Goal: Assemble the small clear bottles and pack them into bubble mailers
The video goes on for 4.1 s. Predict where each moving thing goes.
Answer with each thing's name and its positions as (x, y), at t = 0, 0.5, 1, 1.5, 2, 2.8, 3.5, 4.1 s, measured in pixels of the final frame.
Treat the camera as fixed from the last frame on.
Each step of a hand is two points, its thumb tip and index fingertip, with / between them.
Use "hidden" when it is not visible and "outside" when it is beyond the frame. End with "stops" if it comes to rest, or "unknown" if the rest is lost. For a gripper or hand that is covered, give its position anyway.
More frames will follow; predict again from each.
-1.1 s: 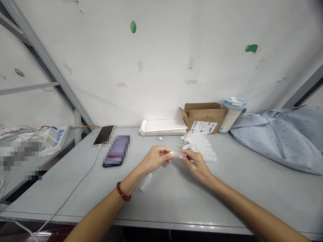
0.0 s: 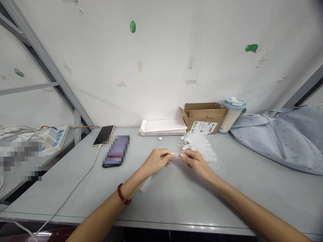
small clear bottle with white cap: (177, 156) (186, 152) (187, 154) (187, 154) (187, 154) (187, 154) hidden hidden
small clear bottle: (145, 185) (145, 185) (145, 185) (145, 185) (146, 188) (175, 160) (176, 159) (178, 157)
left hand: (175, 155)/(171, 163) (164, 151)/(164, 155) (155, 172)/(153, 169) (151, 170)/(155, 168) (152, 180)/(154, 179) (170, 148)/(172, 147) (174, 153)/(177, 152) (175, 151)/(174, 155)
right hand: (180, 153)/(182, 161) (186, 147)/(185, 149) (196, 142)/(193, 137) (169, 185)/(161, 175) (169, 185)/(161, 176) (172, 163)/(172, 168) (174, 161)/(170, 154) (175, 161)/(173, 154)

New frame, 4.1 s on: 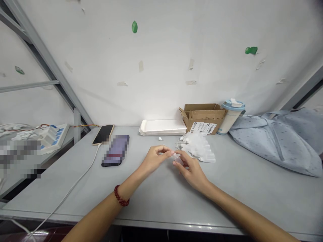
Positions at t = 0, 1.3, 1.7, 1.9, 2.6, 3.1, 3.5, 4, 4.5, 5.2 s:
small white needle cap: (160, 138) hidden (159, 144) (164, 147) (173, 152) (174, 154) (175, 155) (174, 155) stops
left hand: (174, 151)/(174, 155) (157, 146)/(163, 140) (159, 146)/(162, 146) (165, 149)/(164, 147) (175, 153)/(175, 151) (175, 155)/(174, 152) (176, 155)/(176, 155) (176, 156)/(176, 154) (175, 152)/(176, 155) (178, 158)/(179, 157)
right hand: (174, 161)/(172, 154) (173, 162)/(171, 160) (174, 160)/(173, 159) (175, 158)/(174, 157) (176, 158)/(175, 155) (177, 156)/(177, 155) (176, 156)/(176, 156) (177, 158)/(176, 154) (177, 157)/(178, 153) (179, 152)/(178, 154)

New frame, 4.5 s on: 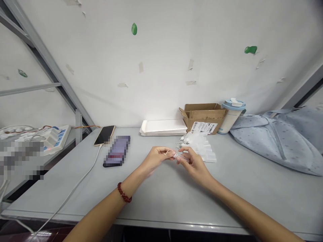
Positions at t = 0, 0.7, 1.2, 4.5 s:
small clear bottle: (179, 156) (178, 157) (177, 155) (189, 155)
left hand: (176, 152)/(177, 155) (179, 158)/(180, 157) (174, 149)/(175, 162) (174, 151)/(173, 161)

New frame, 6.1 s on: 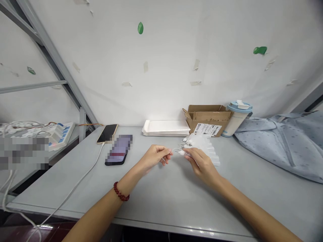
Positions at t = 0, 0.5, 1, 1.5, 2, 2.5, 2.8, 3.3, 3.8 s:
small clear bottle: (184, 153) (182, 156) (183, 155) (183, 156) (182, 158) (182, 156) (182, 159) (178, 152) (159, 141)
left hand: (172, 149)/(172, 157) (175, 149)/(172, 159) (174, 150)/(173, 158) (175, 150)/(172, 158) (177, 152)/(173, 162) (175, 148)/(175, 157) (178, 156)/(174, 163) (171, 148)/(168, 154) (153, 140)/(152, 144)
right hand: (187, 156)/(182, 152) (185, 160)/(181, 154) (186, 159)/(181, 153) (185, 159)/(181, 154) (185, 161)/(179, 157) (185, 159)/(179, 153) (185, 160)/(179, 156) (185, 156)/(182, 149) (190, 152)/(188, 145)

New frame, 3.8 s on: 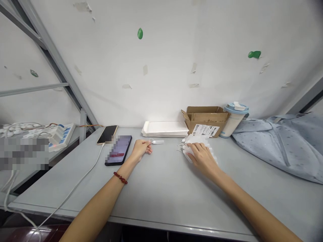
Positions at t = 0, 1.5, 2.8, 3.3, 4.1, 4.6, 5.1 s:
left hand: (152, 141)/(151, 145) (168, 146)/(169, 150) (169, 149)/(171, 154) (170, 149)/(171, 154) (173, 158)/(172, 164) (173, 156)/(172, 163) (174, 157)/(172, 161)
right hand: (189, 152)/(187, 146) (182, 156)/(177, 155) stops

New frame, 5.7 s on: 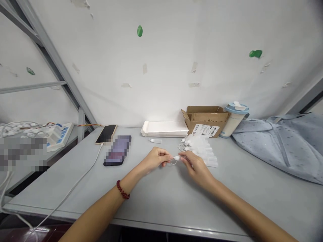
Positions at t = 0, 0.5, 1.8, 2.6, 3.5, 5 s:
small clear bottle with white cap: (180, 159) (158, 143) (159, 143) (156, 143) stops
small clear bottle with white cap: hidden (185, 155) (183, 156) (183, 157) (185, 159) (182, 163)
left hand: (172, 157)/(171, 162) (153, 140)/(150, 146) (158, 145)/(160, 144) (173, 156)/(172, 157) (173, 155)/(173, 158) (176, 161)/(174, 166)
right hand: (182, 158)/(178, 157) (184, 156)/(182, 153) (184, 160)/(181, 161) (186, 155)/(187, 156) (187, 155)/(187, 157) (183, 157)/(185, 161)

